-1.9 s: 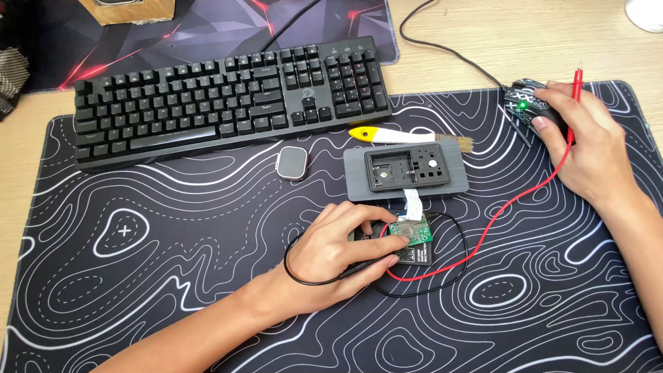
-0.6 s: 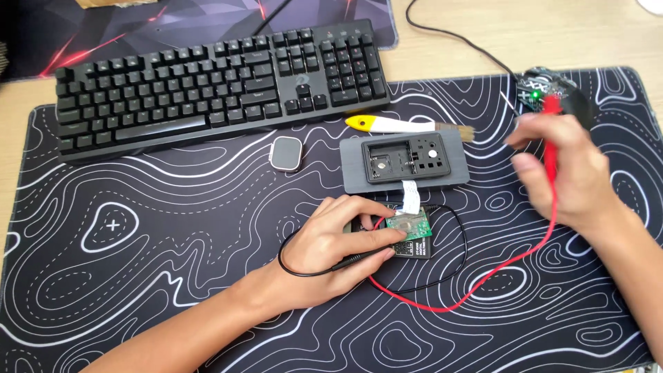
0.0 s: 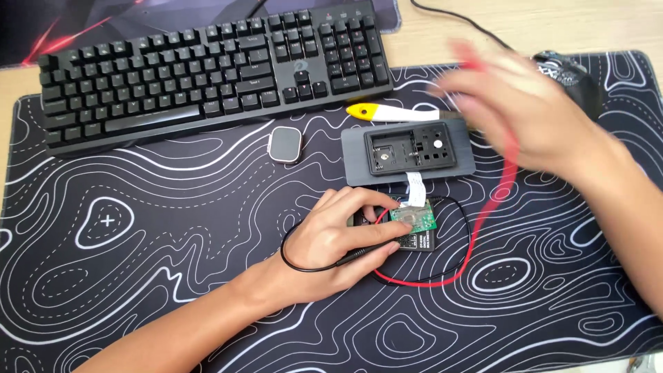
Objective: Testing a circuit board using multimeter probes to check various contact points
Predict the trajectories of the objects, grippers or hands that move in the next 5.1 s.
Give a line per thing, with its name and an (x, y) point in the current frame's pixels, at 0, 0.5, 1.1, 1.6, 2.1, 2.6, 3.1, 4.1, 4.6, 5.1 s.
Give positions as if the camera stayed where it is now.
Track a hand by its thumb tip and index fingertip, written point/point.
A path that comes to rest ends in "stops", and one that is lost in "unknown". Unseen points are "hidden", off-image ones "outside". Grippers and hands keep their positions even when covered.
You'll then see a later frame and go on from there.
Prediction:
red multimeter probe: (485, 88) (393, 58) (478, 214) (462, 224) (469, 221) (474, 218) (472, 208) (472, 207) (475, 207) (462, 208)
left hand: (393, 246)/(408, 230) (391, 246)/(405, 232) (395, 243)/(408, 226) (390, 241)/(403, 225) (392, 239)/(400, 222) (395, 234)/(406, 219) stops
right hand: (463, 104)/(443, 91) (383, 81)/(367, 76) (456, 236)/(459, 219) (437, 231)/(435, 222) (442, 224)/(437, 218) (444, 220)/(442, 215) (449, 217)/(445, 210) (450, 214)/(447, 208) (448, 214)/(449, 207) (437, 215)/(436, 206)

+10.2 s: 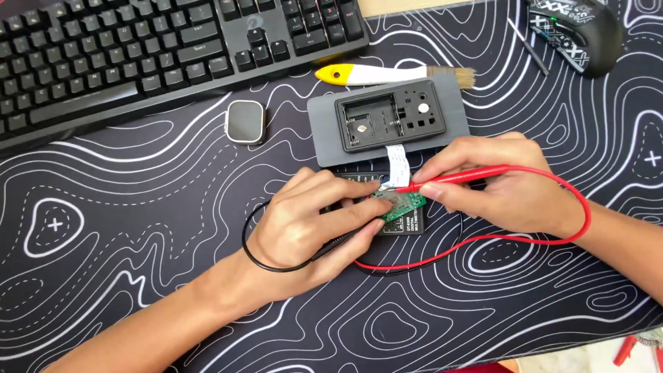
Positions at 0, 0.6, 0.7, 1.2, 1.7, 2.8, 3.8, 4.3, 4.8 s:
red multimeter probe: (452, 178) (451, 178) (461, 173) (452, 181) (461, 170) (463, 170) (462, 170) (456, 173) (454, 174)

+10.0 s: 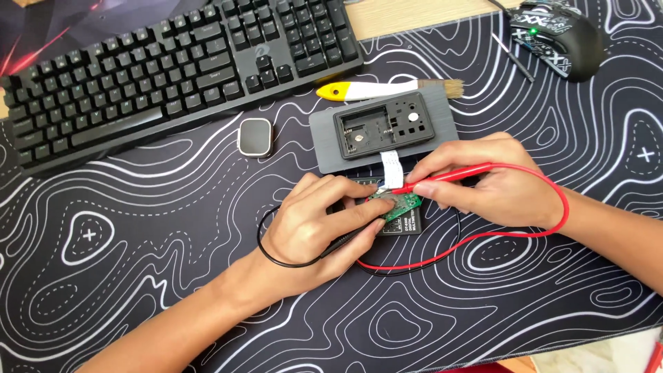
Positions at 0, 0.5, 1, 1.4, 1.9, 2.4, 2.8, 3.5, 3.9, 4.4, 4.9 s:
red multimeter probe: (443, 178) (449, 175) (450, 176) (443, 178) (447, 179) (458, 177) stops
right hand: (418, 191)/(411, 184) (422, 187)/(415, 180) (423, 187)/(414, 181) (420, 193)/(411, 185) (422, 189)/(414, 183) (429, 185)/(426, 182) stops

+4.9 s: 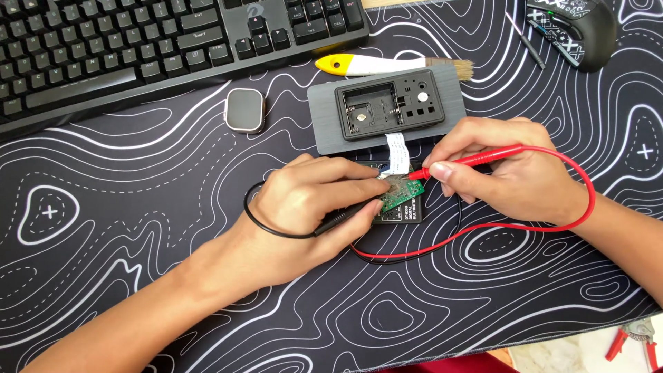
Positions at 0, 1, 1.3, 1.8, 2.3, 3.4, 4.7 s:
black multimeter probe: (338, 219) (325, 232) (337, 233) hidden hidden hidden hidden
left hand: (377, 207)/(392, 187) (373, 224)/(380, 202) (378, 210)/(386, 190) (374, 217)/(383, 196) (380, 204)/(387, 199) (377, 212)/(386, 199) (380, 214)/(384, 193)

